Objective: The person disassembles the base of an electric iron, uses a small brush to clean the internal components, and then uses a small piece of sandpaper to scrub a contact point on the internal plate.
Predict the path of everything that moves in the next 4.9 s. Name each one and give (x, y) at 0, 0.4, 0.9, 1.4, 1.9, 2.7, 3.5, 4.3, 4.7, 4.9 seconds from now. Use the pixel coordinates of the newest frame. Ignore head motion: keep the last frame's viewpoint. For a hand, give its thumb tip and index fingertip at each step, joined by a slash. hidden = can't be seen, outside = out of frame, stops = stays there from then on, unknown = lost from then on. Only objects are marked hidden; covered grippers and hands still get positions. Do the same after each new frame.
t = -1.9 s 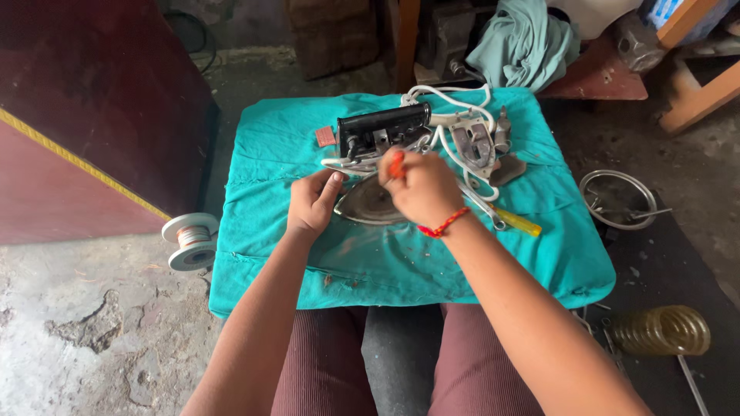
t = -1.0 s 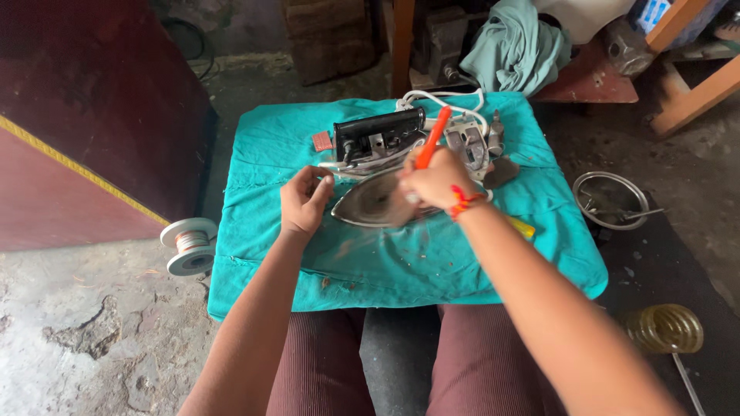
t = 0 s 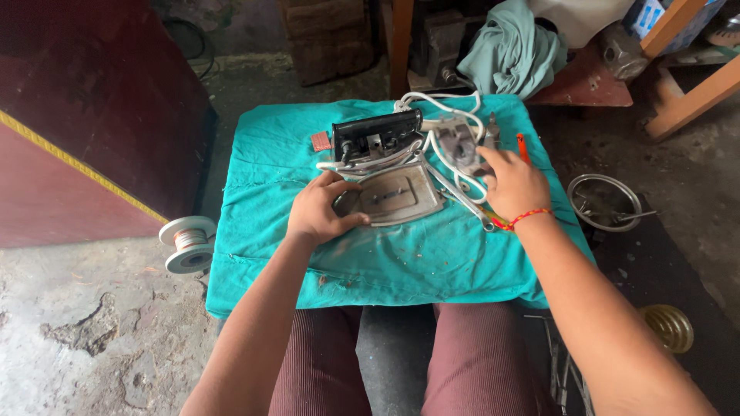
brown piece of sandpaper: (485, 171) (474, 168) (415, 182) (411, 191) (409, 187) (410, 186) (417, 202) (417, 190) hidden hidden
left hand: (366, 221)/(357, 188) (361, 208)/(359, 191) (361, 209)/(356, 194) (376, 224)/(364, 187) (400, 231)/(373, 176) (399, 231)/(375, 176) (398, 233)/(375, 184) (399, 212)/(386, 183) stops
right hand: (488, 180)/(481, 153) (488, 179)/(479, 162) (421, 192)/(422, 189) (404, 224)/(410, 184) (395, 215)/(413, 179) (420, 202)/(415, 188) (430, 219)/(415, 191) (416, 197)/(412, 185) (413, 187)/(417, 183) (409, 193)/(413, 192)

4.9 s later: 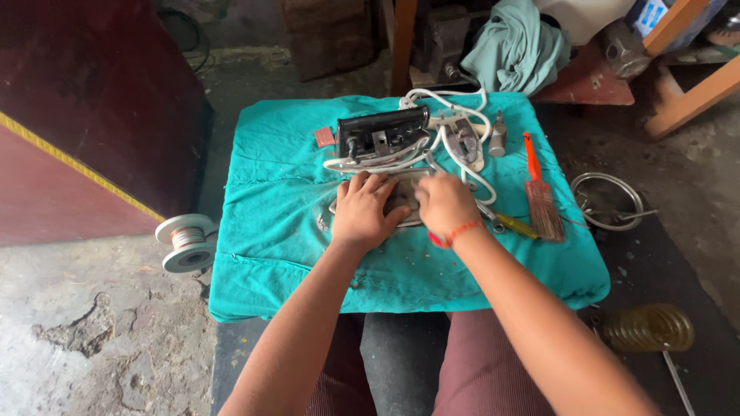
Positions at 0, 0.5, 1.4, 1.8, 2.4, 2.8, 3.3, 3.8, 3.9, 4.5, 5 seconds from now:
brown piece of sandpaper: hidden hidden hidden hidden hidden hidden (463, 170) hidden hidden hidden (436, 205)
left hand: (408, 212)/(394, 179) (407, 211)/(393, 180) (406, 214)/(394, 183) (406, 215)/(395, 185) (406, 216)/(397, 184) (404, 216)/(393, 186) (405, 216)/(395, 185) (405, 215)/(396, 184) (405, 215)/(397, 185) (407, 217)/(413, 186) (407, 208)/(408, 181)
right hand: (417, 192)/(420, 191) (418, 194)/(420, 195) (416, 180)/(419, 179) (420, 187)/(423, 186) (418, 179)/(417, 177) (425, 222)/(424, 219) (466, 163)/(458, 161) (436, 201)/(422, 196) (433, 210)/(420, 206) (426, 215)/(423, 209) (437, 190)/(436, 191)

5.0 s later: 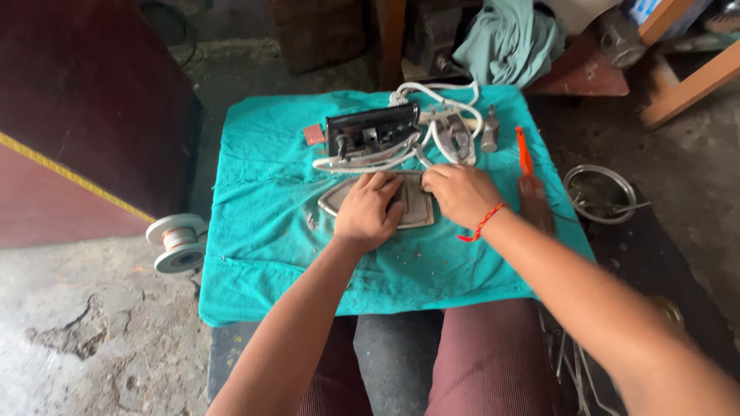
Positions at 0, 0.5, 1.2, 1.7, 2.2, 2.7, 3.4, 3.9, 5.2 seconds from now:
brown piece of sandpaper: (429, 202) hidden hidden hidden hidden hidden (438, 194) (420, 190) (377, 188)
left hand: (399, 206)/(400, 178) (396, 200)/(403, 180) (395, 199)/(402, 180) (394, 199)/(401, 179) (392, 198)/(399, 180) (390, 198)/(397, 180) (390, 198)/(397, 179) (407, 197)/(402, 186) (368, 186)/(370, 172)
right hand: (430, 187)/(429, 188) (428, 193)/(427, 196) (424, 225)/(424, 225) (421, 225)/(422, 225) (422, 217)/(423, 219) (418, 217)/(420, 218) (440, 176)/(434, 176) (443, 172)/(434, 172) (418, 192)/(416, 182)

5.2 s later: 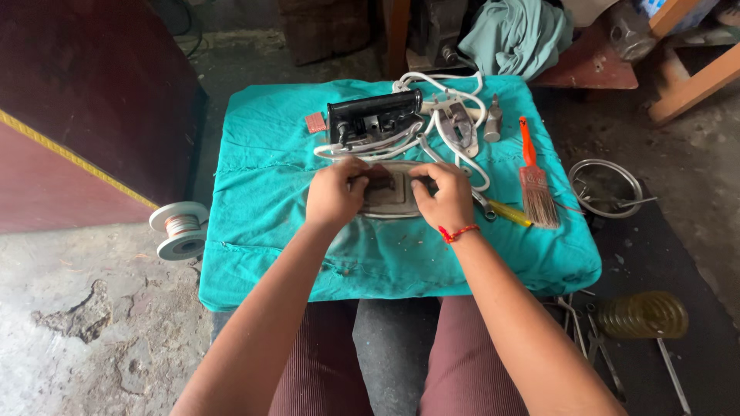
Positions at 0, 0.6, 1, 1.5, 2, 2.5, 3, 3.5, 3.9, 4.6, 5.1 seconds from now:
left hand: (366, 177)/(367, 163) (385, 188)/(382, 187) (409, 259)/(376, 199) (423, 254)/(382, 180) (422, 241)/(376, 172) (420, 250)/(388, 173) (415, 268)/(390, 202) (415, 242)/(375, 166) (409, 247)/(382, 170) (401, 276)/(378, 187) (367, 208)/(370, 205)
right hand: (415, 182)/(414, 173) (414, 186)/(411, 178) (412, 184)/(411, 180) (411, 187)/(404, 166) (411, 194)/(400, 168) (405, 193)/(399, 172) stops

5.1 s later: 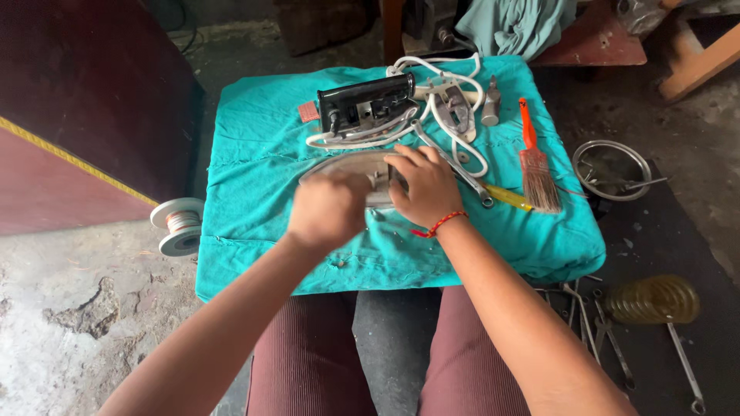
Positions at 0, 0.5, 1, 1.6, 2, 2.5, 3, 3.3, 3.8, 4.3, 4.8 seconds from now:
metal iron soleplate: (363, 180) (363, 178) (363, 178) (367, 177) (370, 176) (372, 173) stops
left hand: (357, 197)/(361, 194) (339, 172)/(324, 145) (329, 219)/(316, 161) (343, 215)/(318, 161) (349, 225)/(353, 156) (366, 178)/(358, 174) (389, 172)/(389, 166) (391, 169)/(389, 162) (388, 167)/(386, 165) stops
right hand: (395, 185)/(389, 158) (391, 170)/(390, 166) (387, 190)/(380, 186) (391, 178)/(388, 173) (392, 180)/(387, 179) (409, 161)/(409, 162) stops

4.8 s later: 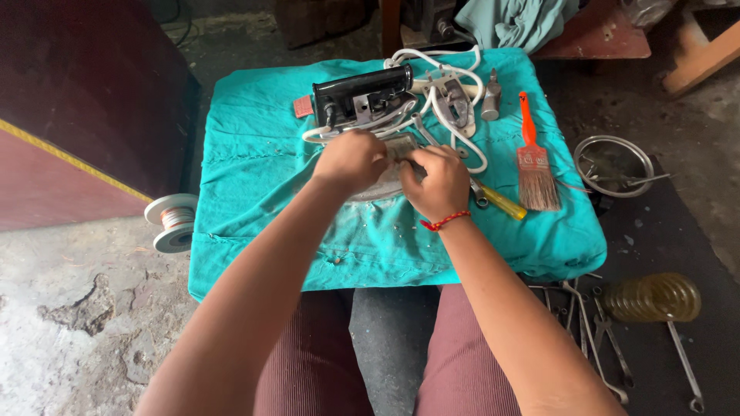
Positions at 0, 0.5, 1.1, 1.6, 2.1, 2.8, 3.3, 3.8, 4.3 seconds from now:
left hand: (383, 167)/(378, 163) (346, 208)/(333, 161) (347, 206)/(334, 170) (348, 207)/(333, 171) (349, 206)/(331, 171) (347, 209)/(336, 184) stops
right hand: (404, 162)/(405, 160) (384, 173)/(379, 173) (366, 198)/(355, 197) (371, 189)/(360, 188) (383, 183)/(373, 182) (383, 190)/(371, 184) (395, 179)/(381, 172) (396, 180)/(389, 170) (372, 193)/(366, 194)

